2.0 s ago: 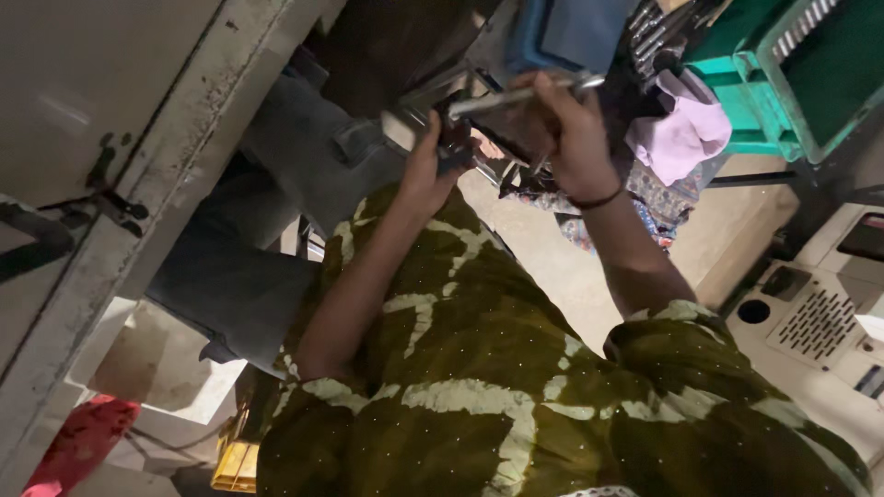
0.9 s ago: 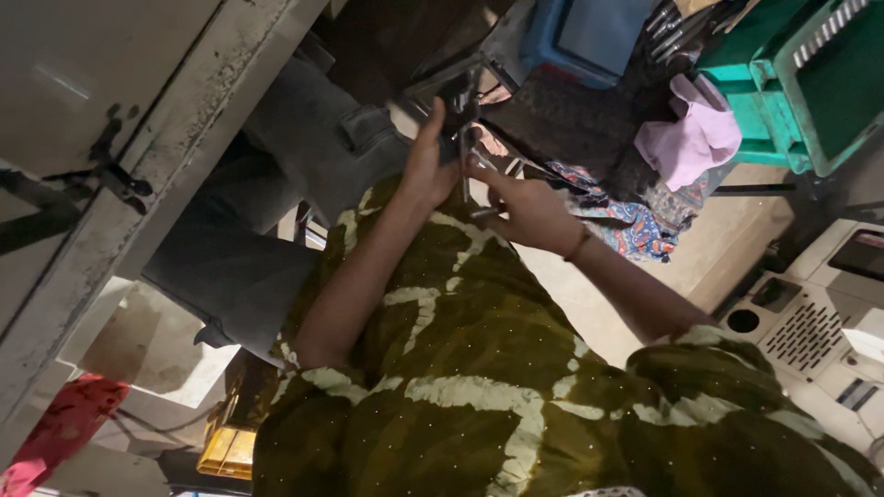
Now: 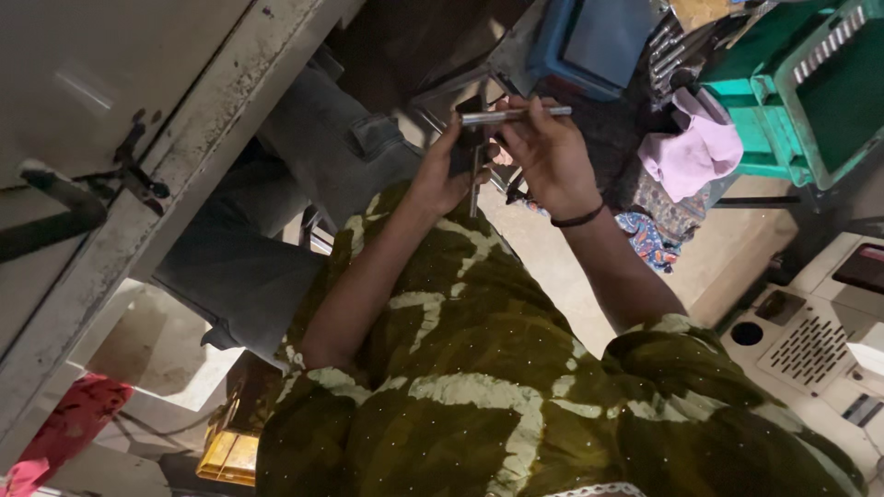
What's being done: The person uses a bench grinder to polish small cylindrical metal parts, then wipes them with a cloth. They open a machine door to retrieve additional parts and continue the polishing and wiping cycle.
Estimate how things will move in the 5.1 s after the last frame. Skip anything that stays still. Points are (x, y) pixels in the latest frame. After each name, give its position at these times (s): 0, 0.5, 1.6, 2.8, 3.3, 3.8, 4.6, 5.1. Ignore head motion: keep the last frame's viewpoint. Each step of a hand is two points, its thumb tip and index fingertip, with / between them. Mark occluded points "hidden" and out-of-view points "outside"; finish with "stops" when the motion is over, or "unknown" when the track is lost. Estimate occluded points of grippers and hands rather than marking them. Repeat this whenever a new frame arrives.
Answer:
dark metal gauge block: (468, 135) (465, 136) (464, 131) (474, 134) (471, 154) (465, 150) stops
polished steel rod: (475, 177) (473, 178) (476, 169) (514, 126) hidden hidden hidden hidden
polished steel rod: (515, 115) (495, 121) (513, 108) (518, 153) hidden hidden hidden hidden
left hand: (455, 113)/(489, 126) (458, 122)/(481, 126) (447, 112)/(482, 122) (452, 118)/(473, 120) (454, 129)/(487, 143) (448, 130)/(471, 130) (448, 132)/(472, 136) (450, 123)/(478, 131)
right hand: (538, 102)/(524, 107) (516, 111)/(501, 116) (514, 141)/(515, 133) (525, 175)/(525, 176) (849, 23)/(829, 32) outside outside outside

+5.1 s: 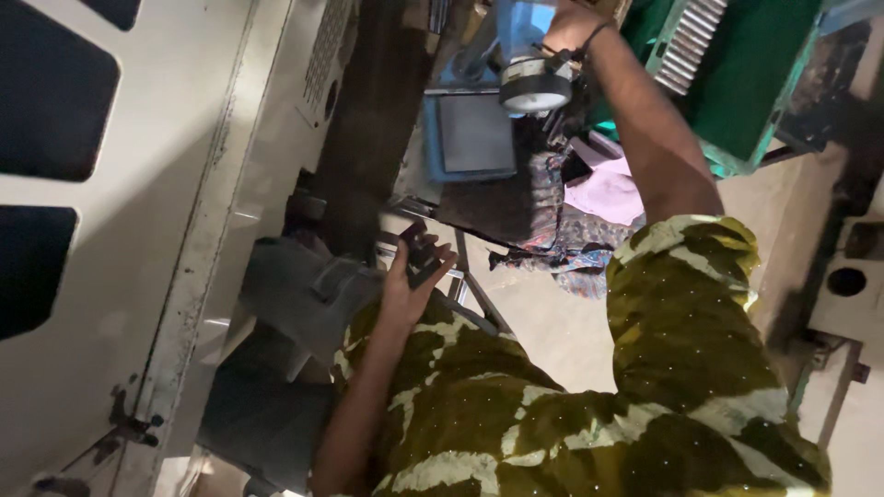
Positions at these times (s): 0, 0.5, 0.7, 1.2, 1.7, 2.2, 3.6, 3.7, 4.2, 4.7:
dark metal gauge block: (420, 253) (431, 240) (433, 227) (436, 226) (428, 257) (432, 255) (438, 254) (438, 256) (447, 256) (450, 256)
polished steel rod: hidden hidden (558, 131) (475, 175) (546, 61) (544, 63) (433, 262) (436, 261) (442, 263) (443, 264)
polished steel rod: hidden hidden (580, 147) (497, 187) (560, 59) (554, 61) (457, 242) (457, 242) (466, 243) (470, 241)
left hand: (396, 243)/(426, 237) (410, 235)/(432, 227) (417, 232)/(432, 220) (436, 234)/(443, 222) (395, 228)/(431, 229) (404, 229)/(426, 227) (420, 229)/(449, 247) (419, 230)/(449, 245) (429, 229)/(456, 255) (431, 227)/(461, 249)

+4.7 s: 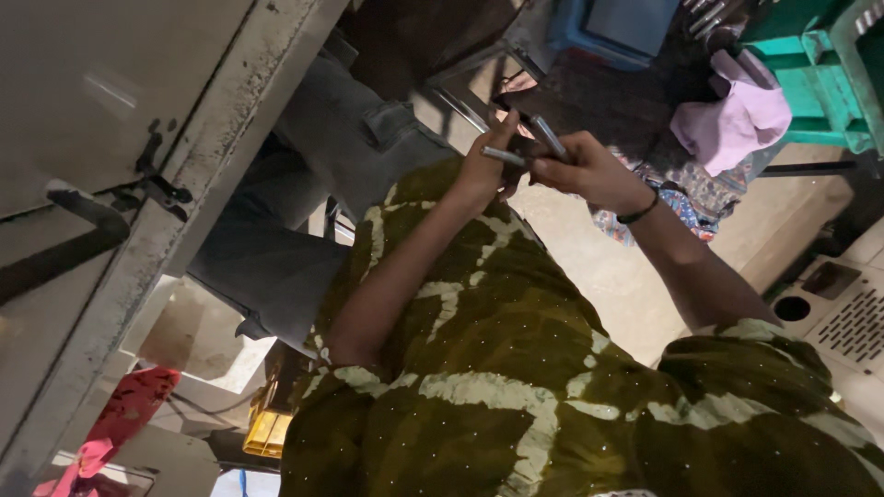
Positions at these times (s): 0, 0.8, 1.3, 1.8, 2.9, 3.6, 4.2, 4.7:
dark metal gauge block: (515, 152) (483, 126) (483, 133) (488, 142) (490, 127) (474, 110) (470, 129) (463, 129)
polished steel rod: (510, 157) (476, 123) (468, 140) (477, 142) (473, 135) (465, 129) outside hidden
polished steel rod: (550, 139) (516, 128) (522, 117) (497, 148) (522, 112) (476, 116) outside hidden
left hand: (510, 111)/(527, 150) (440, 104)/(489, 106) (468, 102)/(489, 116) (479, 111)/(497, 140) (460, 102)/(487, 115) (416, 108)/(472, 104) (436, 106)/(472, 116) (435, 105)/(459, 111)
right hand: (537, 169)/(536, 178) (495, 139)/(484, 133) (531, 134)/(529, 107) (513, 152)/(507, 141) (511, 137)/(523, 139) (494, 154)/(480, 136) outside outside

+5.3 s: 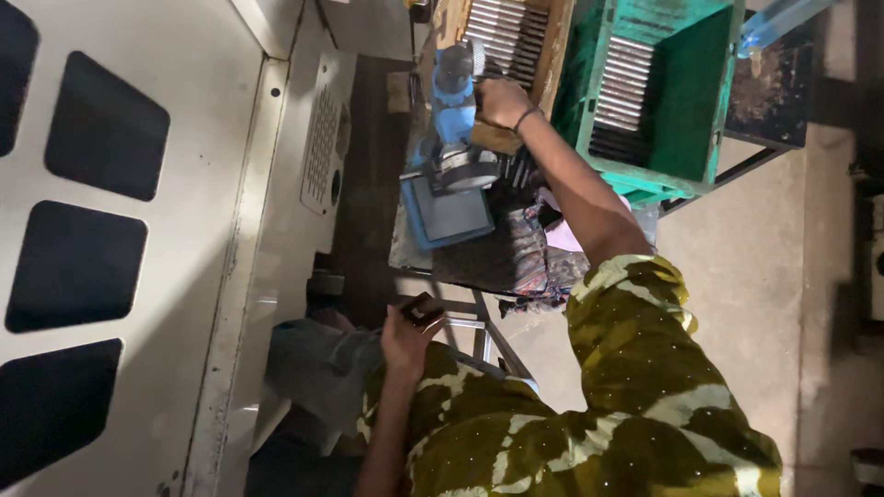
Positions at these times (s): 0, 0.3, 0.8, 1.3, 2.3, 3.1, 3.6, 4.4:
dark metal gauge block: (421, 309) (423, 307) (429, 304) (431, 291) (469, 150) (458, 152) (450, 149) hidden
left hand: (390, 306)/(417, 298) (390, 305)/(416, 299) (403, 300)/(423, 291) (424, 298)/(424, 288) (429, 300)/(433, 306) (426, 300)/(431, 309) (419, 306)/(426, 304) (460, 288)/(484, 285)
right hand: (474, 113)/(475, 104) (470, 104)/(477, 95) (505, 81)/(511, 77) (441, 288)/(436, 270) (474, 147)/(488, 139) (465, 167)/(461, 148) (650, 131)/(661, 129) (566, 157)/(560, 134)

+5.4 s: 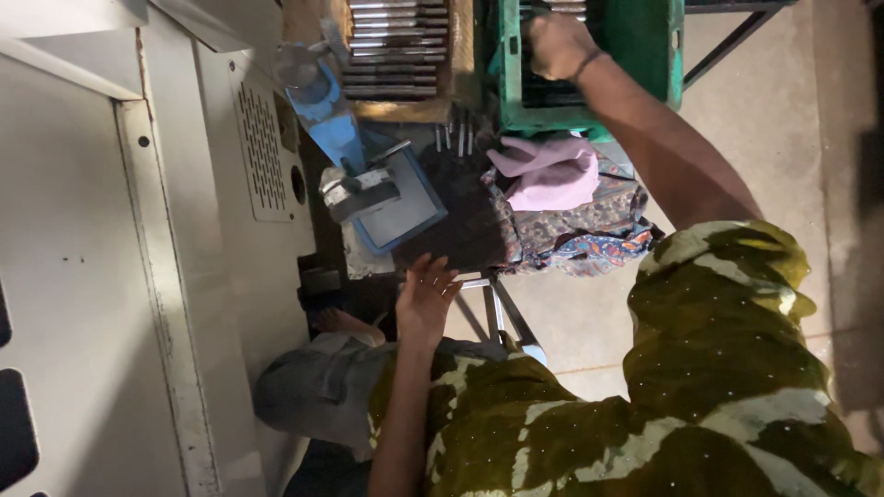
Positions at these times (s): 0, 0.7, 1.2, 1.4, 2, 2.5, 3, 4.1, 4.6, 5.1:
left hand: (407, 274)/(428, 259) (409, 271)/(430, 254) (404, 271)/(425, 253) (394, 274)/(416, 257) (297, 432)/(328, 392) outside outside outside outside outside
right hand: (541, 61)/(545, 51) (543, 59)/(541, 46) (554, 74)/(554, 58) (548, 65)/(555, 49) (701, 27)/(695, 18) outside outside outside outside outside

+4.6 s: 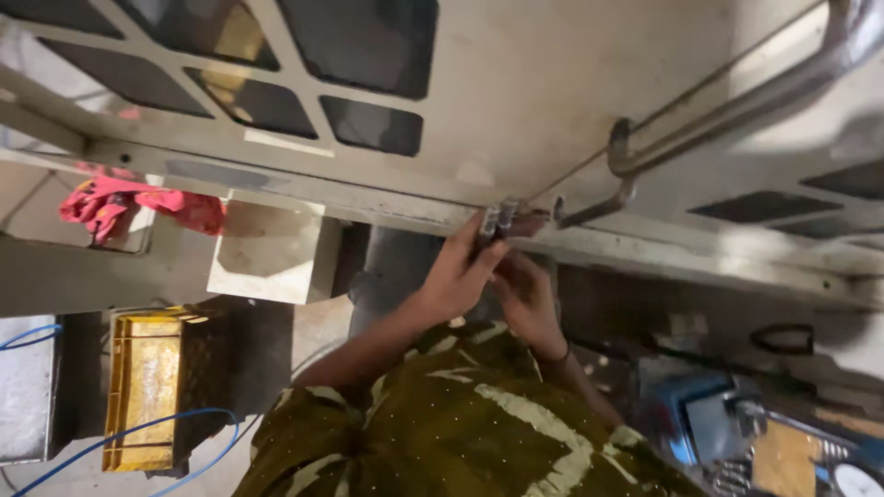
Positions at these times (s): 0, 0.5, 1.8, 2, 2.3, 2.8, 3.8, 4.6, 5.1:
dull steel rod: (486, 231) (436, 246) (615, 130) (565, 148) (499, 145) (487, 142) (526, 159) (513, 161) (525, 165)
dull steel rod: (506, 221) (488, 233) (520, 249) (529, 259) (522, 235) (609, 185) outside outside outside
cream sliding machine door with long handle: (359, 90) (359, 90) (346, 110) (314, 116) (270, 83) (230, 52) (275, 53) (265, 54) (274, 59)
cream sliding machine door with short handle: (801, 196) (801, 196) (801, 196) (801, 196) (801, 196) outside outside stops
left hand: (501, 240)/(512, 211) (456, 249)/(463, 232) (597, 186)/(601, 161) (565, 184)/(583, 145) (526, 171)/(517, 162) (548, 148)/(534, 111) (549, 93)/(547, 83) (545, 98)/(531, 89) (561, 105)/(542, 91)
right hand: (494, 275)/(488, 250) (534, 248)/(506, 237) (547, 249)/(520, 235) (557, 263)/(531, 246) (582, 257)/(552, 232) (677, 193)/(625, 168) outside outside outside

